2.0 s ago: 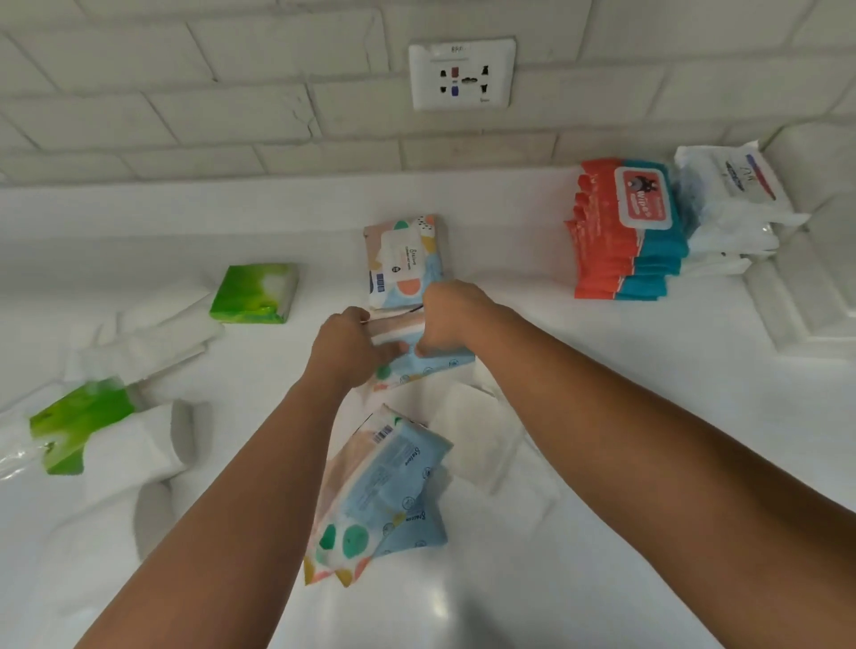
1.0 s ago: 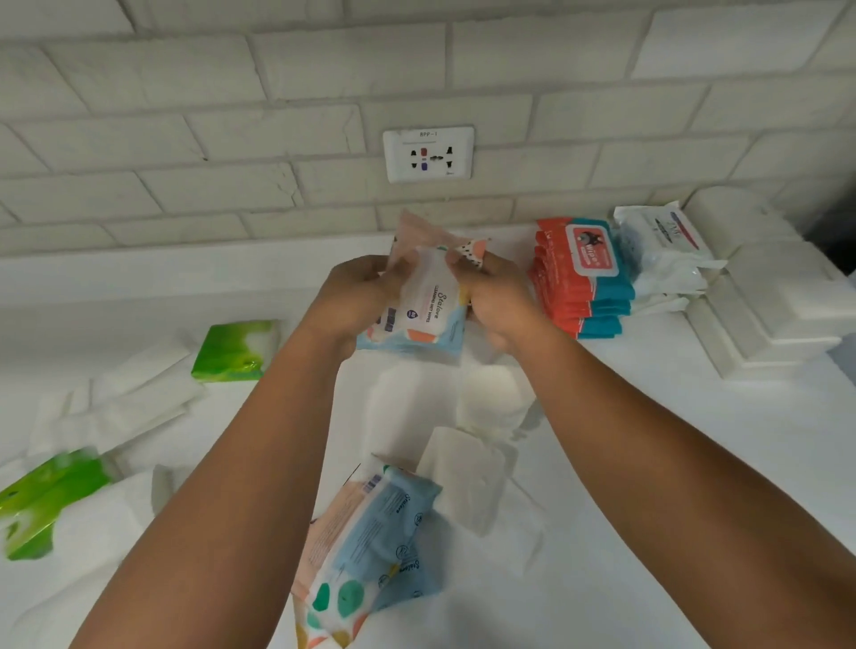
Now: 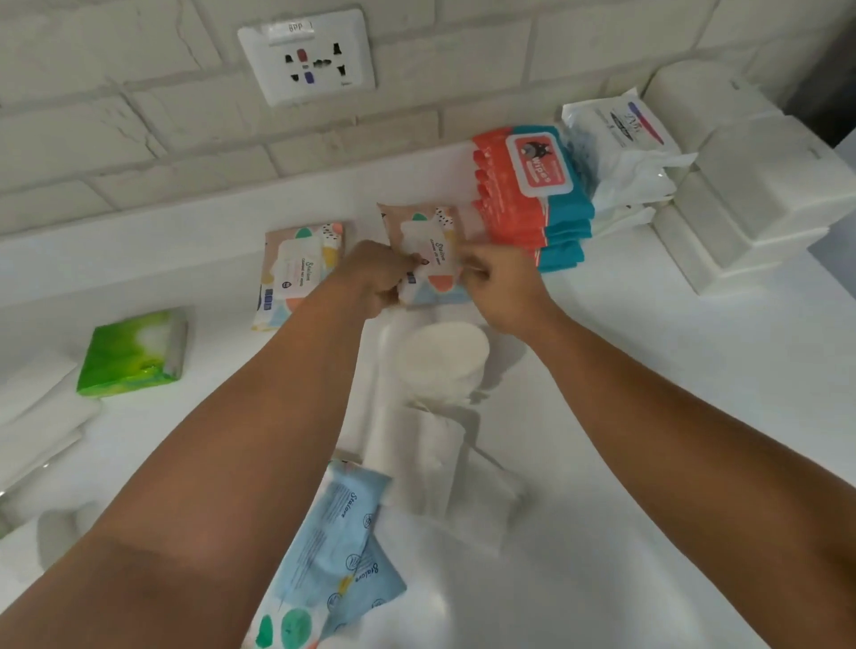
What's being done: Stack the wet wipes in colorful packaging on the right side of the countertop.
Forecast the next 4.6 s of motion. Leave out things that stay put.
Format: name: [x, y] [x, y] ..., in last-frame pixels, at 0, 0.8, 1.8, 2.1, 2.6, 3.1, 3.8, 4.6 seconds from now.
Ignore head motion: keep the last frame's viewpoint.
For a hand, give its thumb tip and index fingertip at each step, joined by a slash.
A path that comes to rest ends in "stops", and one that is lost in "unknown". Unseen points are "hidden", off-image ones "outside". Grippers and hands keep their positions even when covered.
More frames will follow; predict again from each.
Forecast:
pastel wet wipes pack: [427, 254] [437, 247] [447, 234] [447, 234] hidden hidden hidden hidden
pastel wet wipes pack: [300, 272] [300, 272] [303, 274] [343, 242] [420, 235] [425, 234] [403, 252] [403, 252]
pastel wet wipes pack: hidden hidden hidden [281, 279] [281, 279] [281, 279] [271, 280] [362, 215]
left hand: [421, 260]/[420, 264] [382, 236]/[367, 238] [305, 273]/[279, 283] [342, 246]/[335, 245] [429, 251]/[421, 250] [432, 242]/[409, 248] [289, 281]/[290, 290] [365, 231]/[368, 226]
right hand: [465, 274]/[452, 253] [445, 272]/[444, 265] [335, 273]/[327, 270] [375, 240]/[368, 237] [453, 261]/[448, 238] [450, 254]/[452, 234] [342, 280]/[332, 291] [406, 223]/[408, 203]

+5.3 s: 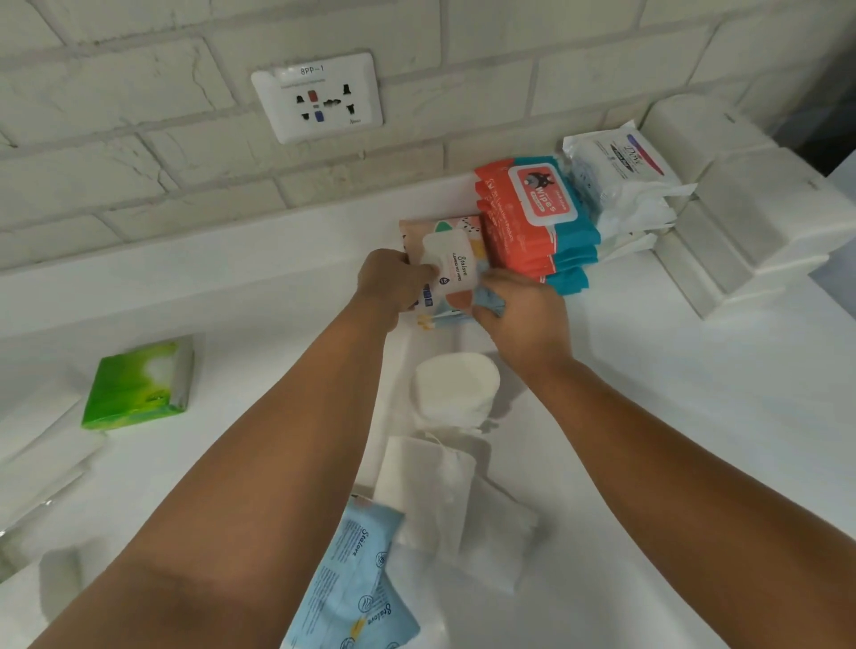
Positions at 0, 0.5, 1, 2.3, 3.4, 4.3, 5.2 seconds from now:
pastel wet wipes pack: [448, 262] [445, 263] [445, 285] [445, 285] [445, 285] hidden hidden
pastel wet wipes pack: [342, 573] [342, 573] [342, 573] [276, 506] [432, 235] [449, 246] [445, 249]
pastel wet wipes pack: [387, 621] [387, 621] [387, 621] [387, 621] [387, 621] [387, 621] [321, 636]
left hand: [433, 272]/[430, 275] [435, 261]/[429, 278] [371, 334]/[367, 327] [171, 520]/[203, 525] [417, 261]/[415, 262] [413, 252]/[399, 248] [287, 647]/[286, 569]
right hand: [468, 307]/[479, 288] [481, 306]/[477, 278] [427, 323]/[429, 293] [288, 509]/[296, 508] [475, 233]/[469, 249] [483, 276]/[491, 279] outside/[312, 579]

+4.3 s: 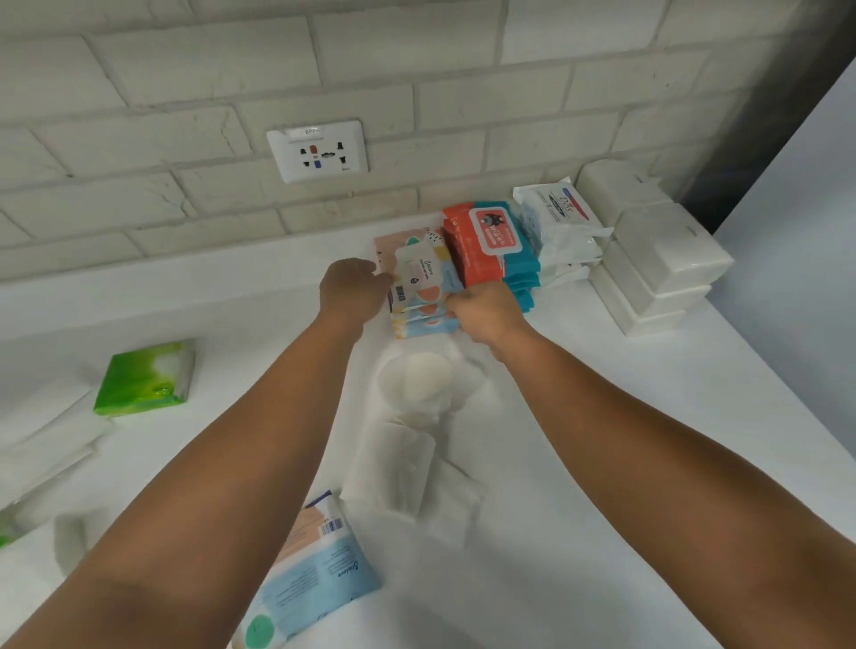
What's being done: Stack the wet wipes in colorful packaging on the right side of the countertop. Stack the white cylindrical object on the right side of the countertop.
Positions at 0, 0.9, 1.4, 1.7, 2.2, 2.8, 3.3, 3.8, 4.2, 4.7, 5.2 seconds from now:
pastel wet wipes pack: [308, 578] [304, 578] [284, 580] [258, 530] [327, 383] [415, 312] [422, 257] stops
white paper roll: [423, 384] [423, 384] [423, 384] [423, 384] [423, 384] [423, 384] [423, 384] [423, 384] [423, 384] [430, 385] [488, 400]
left hand: [389, 272]/[378, 269] [268, 590]/[269, 531] [255, 537]/[239, 562] [227, 482]/[221, 492] [221, 346]/[259, 371] [390, 324]/[397, 332] [409, 257]/[404, 270] [400, 265]/[399, 277] [420, 310]/[403, 294] [425, 406]/[414, 356] [457, 401]/[451, 354]
right hand: [443, 292]/[450, 295] [299, 609]/[293, 534] [287, 610]/[276, 513] [240, 619]/[254, 485] [327, 401]/[320, 381] [427, 312]/[415, 303] [459, 267]/[445, 273] [447, 273]/[454, 287] [453, 339]/[452, 319] [429, 403]/[433, 360] [460, 422]/[490, 380]

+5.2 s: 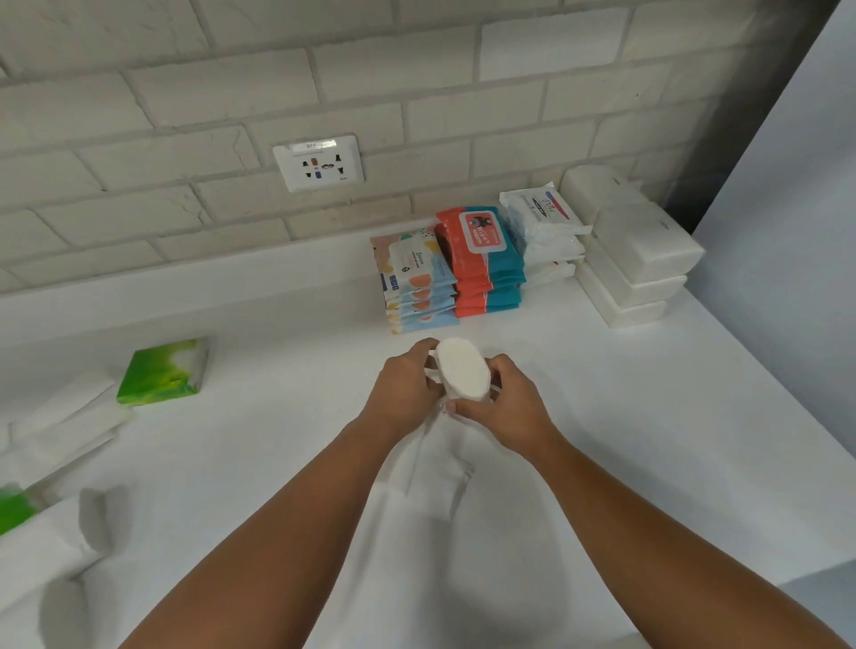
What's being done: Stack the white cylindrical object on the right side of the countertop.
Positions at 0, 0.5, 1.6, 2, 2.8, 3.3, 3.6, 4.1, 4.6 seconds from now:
white paper roll: [423, 471] [386, 452] [402, 369] [399, 373] [412, 372] stops
white paper roll: [45, 620] [45, 620] [45, 620] [45, 620] [45, 620] [45, 620] [81, 630] [83, 616] [197, 545]
left hand: [445, 385]/[440, 343] [410, 444]/[356, 414] [444, 405]/[390, 340] [422, 388]/[388, 354] [422, 405]/[370, 353] [144, 474]/[135, 433] [17, 610]/outside outside/[0, 615] [146, 632]/[134, 501]
right hand: [446, 403]/[475, 366] [456, 447]/[483, 436] [429, 351]/[415, 353] [471, 344]/[460, 341] [450, 352]/[471, 329] [181, 464]/[180, 443] [20, 646]/[76, 568] outside/[57, 609] [134, 631]/[166, 549]

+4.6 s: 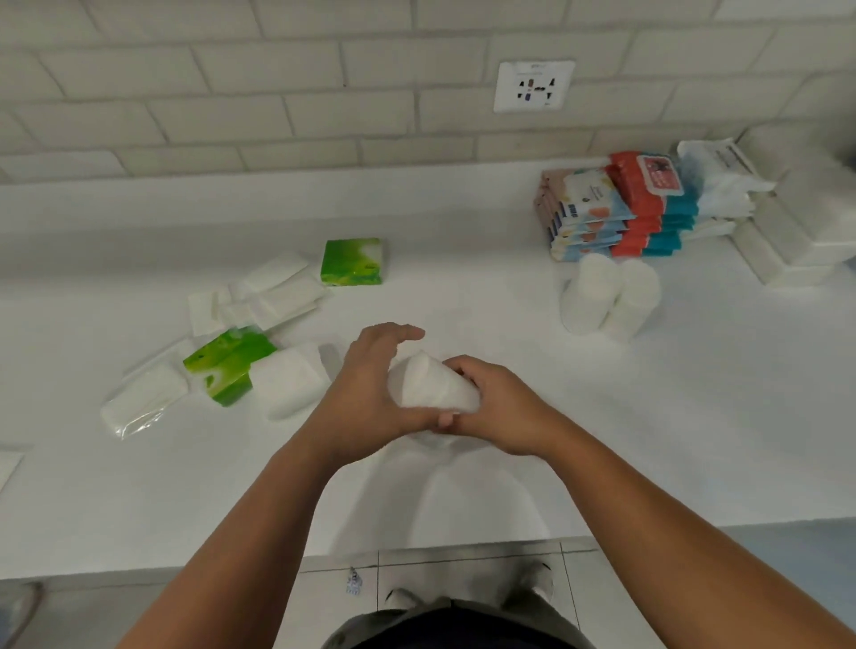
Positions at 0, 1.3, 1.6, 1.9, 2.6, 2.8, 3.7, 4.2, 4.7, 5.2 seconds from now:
white paper roll: [633, 297] [633, 297] [633, 297] [633, 297] [633, 297] [633, 297] [633, 297] [633, 297] [637, 284] [558, 261]
white paper roll: [590, 292] [590, 292] [590, 292] [590, 292] [590, 292] [590, 292] [590, 292] [590, 292] [590, 282] [520, 265]
white paper roll: [435, 385] [628, 338] [631, 344] [631, 344] [631, 344] [631, 344] [631, 344] [622, 344] [626, 346] [559, 324]
white paper roll: [290, 379] [290, 379] [290, 379] [298, 379] [315, 381] [326, 371] [559, 333] [605, 326] [603, 336] [534, 316]
left hand: [452, 420]/[424, 332] [653, 364]/[609, 303] [495, 330]/[488, 300] [332, 353]/[330, 330] [311, 410]/[309, 361] [322, 401]/[322, 356] [570, 335]/[546, 302] [630, 340]/[597, 319] [617, 298]/[603, 281] [540, 279]/[528, 263]
right hand: [429, 423]/[433, 377] [667, 310]/[675, 295] [541, 305]/[539, 293] [383, 344]/[384, 327] [310, 391]/[325, 345] [327, 381]/[336, 356] [640, 296]/[636, 284] [647, 301]/[668, 281] [642, 309]/[653, 276] [562, 283]/[568, 254]

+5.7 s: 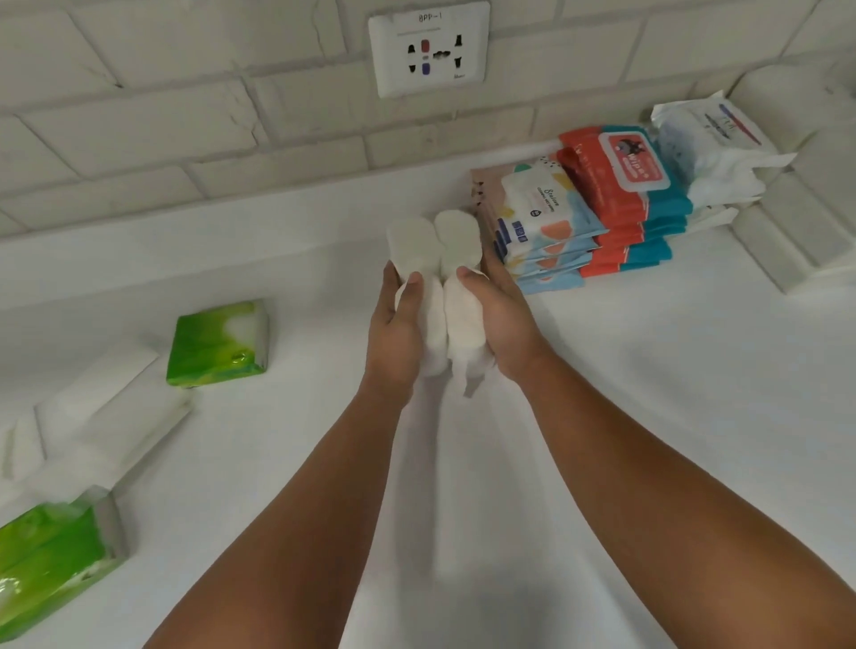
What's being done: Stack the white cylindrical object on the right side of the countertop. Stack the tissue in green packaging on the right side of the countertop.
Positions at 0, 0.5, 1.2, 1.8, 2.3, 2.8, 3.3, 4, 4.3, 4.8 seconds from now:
white paper roll: [459, 241] [445, 207] [449, 196] stops
white paper roll: [415, 246] [407, 212] stops
white paper roll: [465, 317] [452, 275] [464, 280] [454, 278] stops
white paper roll: [425, 321] [415, 281] [426, 271] stops
pair of green tissue packs: [53, 562] [53, 562] [53, 562] [53, 562] [53, 562] [83, 528] [144, 560] [218, 371] [278, 346] [303, 345]
green tissue pack: [218, 344] [218, 344] [218, 344] [218, 344] [218, 344] [218, 344] [218, 344] [211, 345] [208, 345] [269, 386]
left hand: [422, 275]/[413, 254] [401, 239]/[387, 226] [411, 220]/[397, 212] [385, 229]/[353, 199] [194, 445]/[183, 412] [17, 613]/outside [75, 642]/[50, 599] [121, 348]/[150, 346] [187, 321]/[201, 300] [238, 377]/[245, 365]
right hand: [452, 267]/[462, 235] [447, 231]/[453, 197] [459, 216]/[465, 179] [443, 211]/[435, 184] [262, 409]/[248, 374] [60, 583]/[125, 540] [111, 580]/[130, 540] [190, 403]/[194, 406] [264, 371]/[266, 371] [304, 351]/[298, 359]

